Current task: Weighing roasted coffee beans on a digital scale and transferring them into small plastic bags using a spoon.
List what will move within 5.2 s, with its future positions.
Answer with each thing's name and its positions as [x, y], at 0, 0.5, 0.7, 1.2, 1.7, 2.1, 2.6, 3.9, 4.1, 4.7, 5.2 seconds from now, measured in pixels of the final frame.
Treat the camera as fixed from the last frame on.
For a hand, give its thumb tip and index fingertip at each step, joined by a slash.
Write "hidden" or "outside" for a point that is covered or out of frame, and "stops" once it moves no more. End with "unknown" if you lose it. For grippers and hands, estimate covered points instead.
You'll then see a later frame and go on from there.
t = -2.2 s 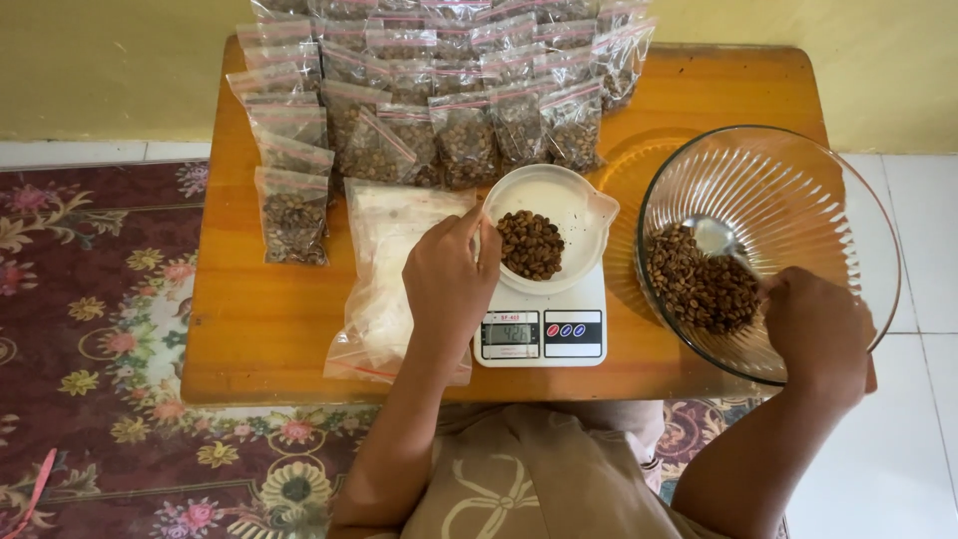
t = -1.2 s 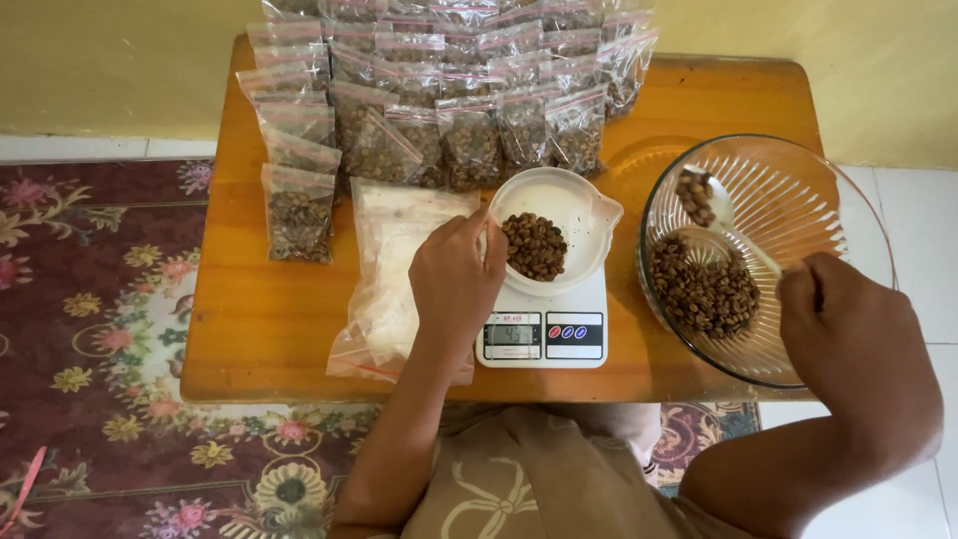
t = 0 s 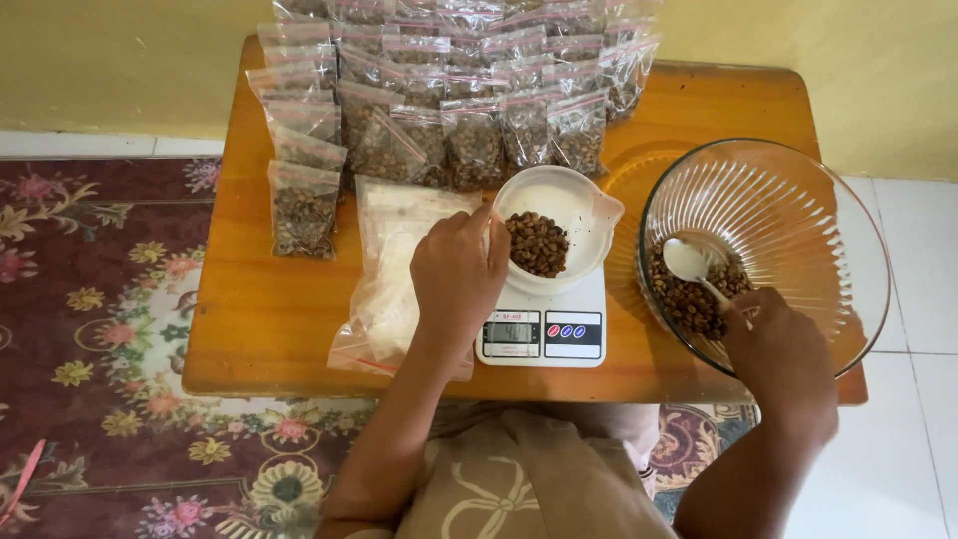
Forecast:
small clear zip bag: hidden hidden hidden hidden hidden hidden [422, 346] [617, 132] [619, 131] [595, 138] [587, 144]
large clear pack of empty bags: [392, 275] [392, 275] [392, 275] [407, 289] [408, 280] [407, 281] [410, 283] [391, 319] stops
left hand: [495, 221]/[495, 219] [466, 244]/[450, 205] [420, 299]/[421, 279] [395, 360]/[395, 341] [398, 345]/[402, 324] [389, 328]/[398, 322] [396, 360]/[407, 347] [643, 152]/[625, 117] [616, 138]/[612, 106] [568, 112]/[563, 71] [543, 88]/[547, 54]
right hand: [733, 309]/[737, 313] [711, 321]/[715, 332] [724, 304]/[724, 306] [506, 373]/[498, 354] [446, 356]/[433, 342] [435, 346]/[426, 322] [432, 342]/[418, 322] [626, 108]/[636, 137] [614, 116]/[627, 133] [597, 141]/[636, 135] [590, 177]/[581, 180]

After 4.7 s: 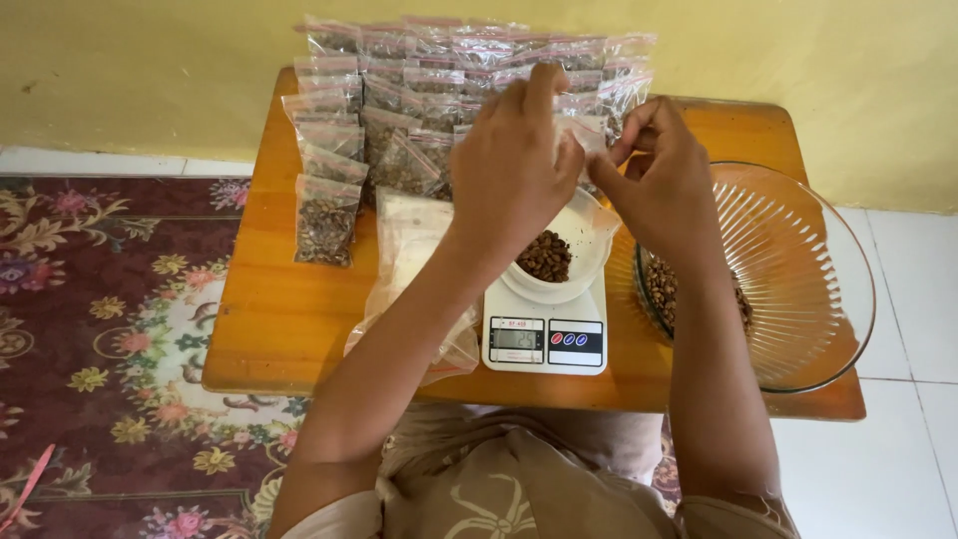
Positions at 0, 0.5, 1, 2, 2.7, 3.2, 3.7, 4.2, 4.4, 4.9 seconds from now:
translucent plastic measuring cup: [560, 255] [560, 255] [560, 255] [560, 255] [485, 207] [488, 156] [499, 161] [509, 173] [521, 182] [538, 187]
small clear zip bag: [590, 153] [582, 159] [581, 166] [624, 220] [617, 215] [570, 222] [560, 226] stops
left hand: [566, 131]/[561, 95] [545, 112]/[548, 83] [547, 151]/[566, 131] [533, 219]/[501, 191] [435, 203]/[431, 210] [441, 117]/[440, 128] [500, 97]/[494, 97] [552, 97]/[526, 93] [565, 102]/[550, 93] [575, 78]/[573, 109]
right hand: [592, 156]/[625, 150] [585, 187]/[577, 188] [617, 168]/[606, 174] [671, 196]/[667, 196] [660, 207]/[668, 189] [600, 205]/[609, 192] [597, 206]/[585, 206] [596, 207]/[583, 205] [594, 205]/[584, 203] [584, 207]/[580, 212]

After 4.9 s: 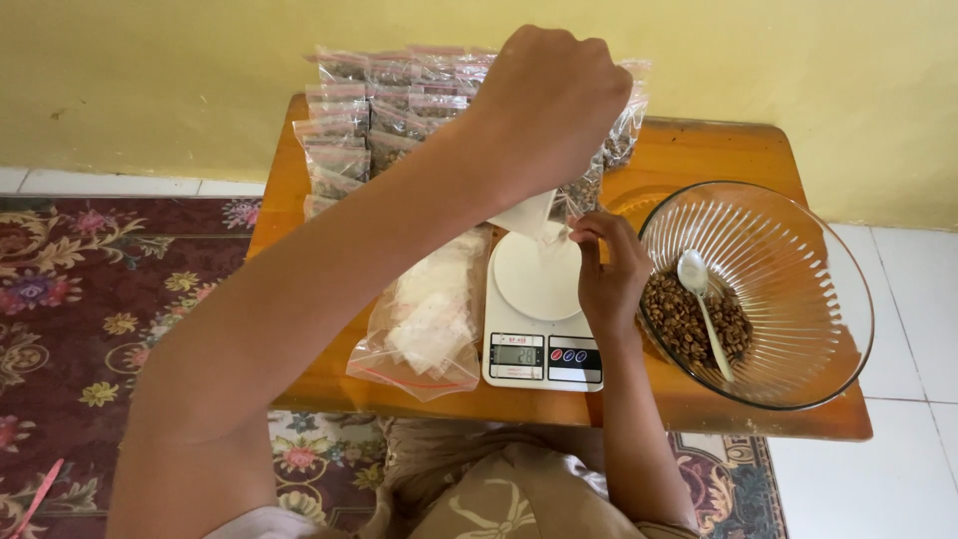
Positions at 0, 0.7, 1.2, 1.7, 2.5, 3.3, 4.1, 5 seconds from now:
translucent plastic measuring cup: [527, 202] [530, 202] [528, 172] [528, 166] [530, 160] [535, 158] [539, 168] [553, 259]
small clear zip bag: [552, 247] [551, 251] [547, 254] [544, 255] [543, 258] [542, 270] [551, 264] [594, 203]
left hand: [567, 101]/[565, 130] [581, 104]/[580, 130] [596, 114]/[592, 142] [601, 110]/[603, 143] [623, 120]/[626, 149] [637, 135]/[637, 172] [630, 150]/[611, 171] [512, 239]/[506, 245]
right hand: [580, 223]/[576, 228] [575, 224]/[571, 225] [575, 224]/[571, 227] [573, 225]/[572, 227] [577, 226]/[575, 230] [587, 229]/[582, 226] [581, 231]/[582, 240] [636, 183]/[639, 194]

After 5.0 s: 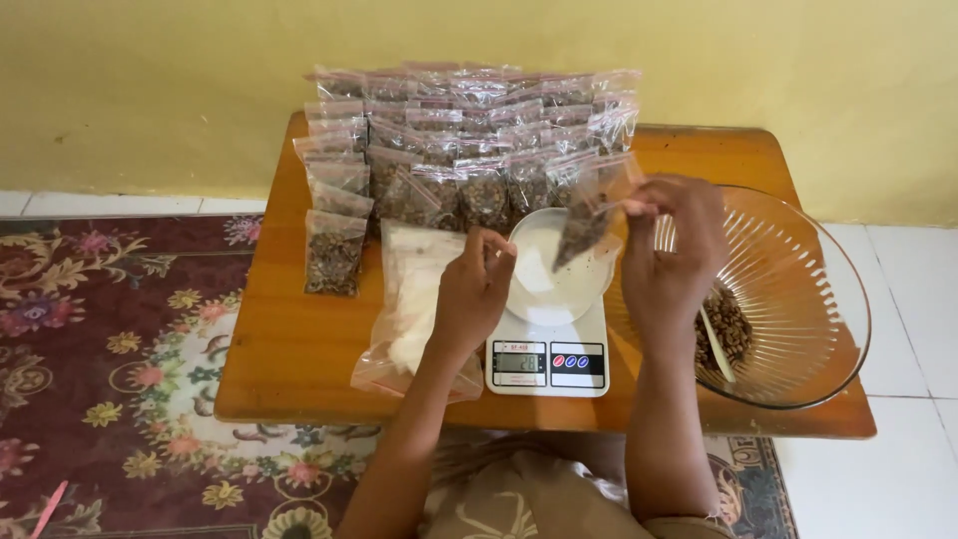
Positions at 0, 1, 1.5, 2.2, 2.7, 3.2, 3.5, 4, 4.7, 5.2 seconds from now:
small clear zip bag: [593, 211] [575, 245] [571, 239] [572, 221] [569, 224] [572, 230] stops
left hand: [514, 248]/[508, 254] [573, 239]/[577, 230] [582, 228]/[567, 202] [550, 204]/[545, 199] [570, 222]/[562, 186] [576, 221]/[576, 212] [574, 216]/[580, 207] [565, 212]/[569, 208] stops
right hand: [633, 191]/[636, 202] [580, 217]/[564, 229] [599, 209]/[577, 222] [613, 204]/[610, 203] [591, 207]/[598, 207] [594, 204]/[592, 208] [595, 206]/[593, 209] [593, 204]/[593, 208] stops

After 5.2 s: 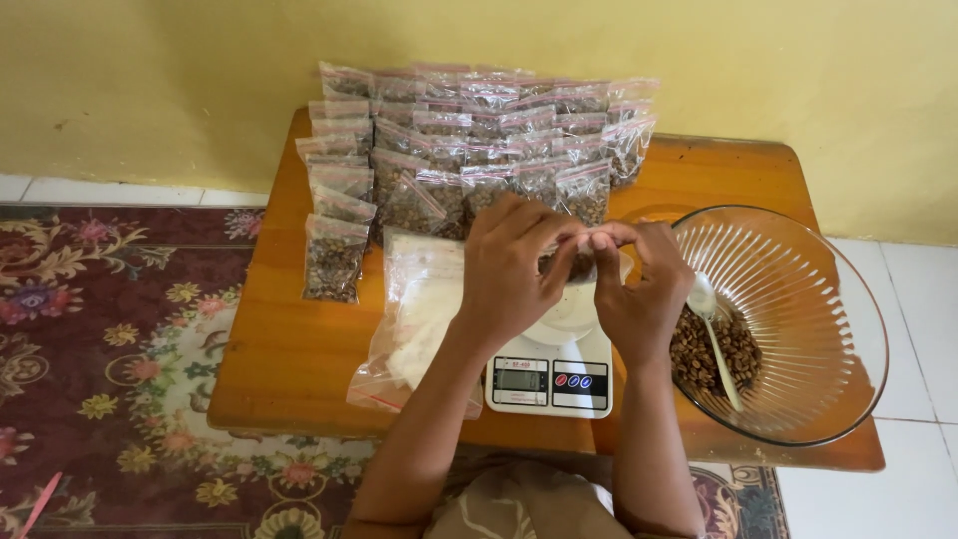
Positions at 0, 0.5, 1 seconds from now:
left hand: [579, 236]/[579, 231] [557, 241]/[560, 235] [541, 240]/[540, 236]

